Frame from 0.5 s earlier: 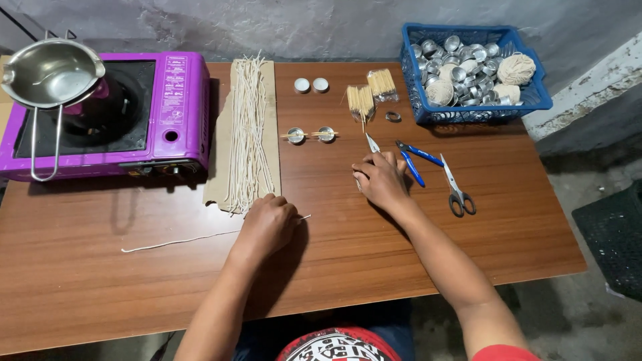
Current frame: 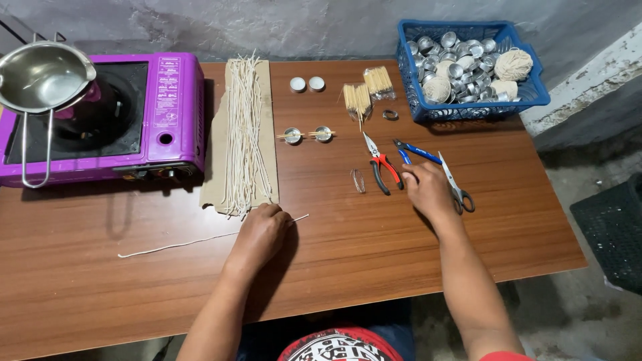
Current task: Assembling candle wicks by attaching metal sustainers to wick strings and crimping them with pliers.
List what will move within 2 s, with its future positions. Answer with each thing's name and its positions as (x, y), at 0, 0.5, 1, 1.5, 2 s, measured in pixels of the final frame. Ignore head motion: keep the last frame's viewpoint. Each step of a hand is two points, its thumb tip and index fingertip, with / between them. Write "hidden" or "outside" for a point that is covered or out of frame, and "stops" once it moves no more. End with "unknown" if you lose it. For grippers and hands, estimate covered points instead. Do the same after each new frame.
right hand: (405, 176)/(403, 167) (456, 200)/(455, 188) (430, 171)/(428, 164) (361, 125)/(362, 119) (360, 128)/(362, 124)

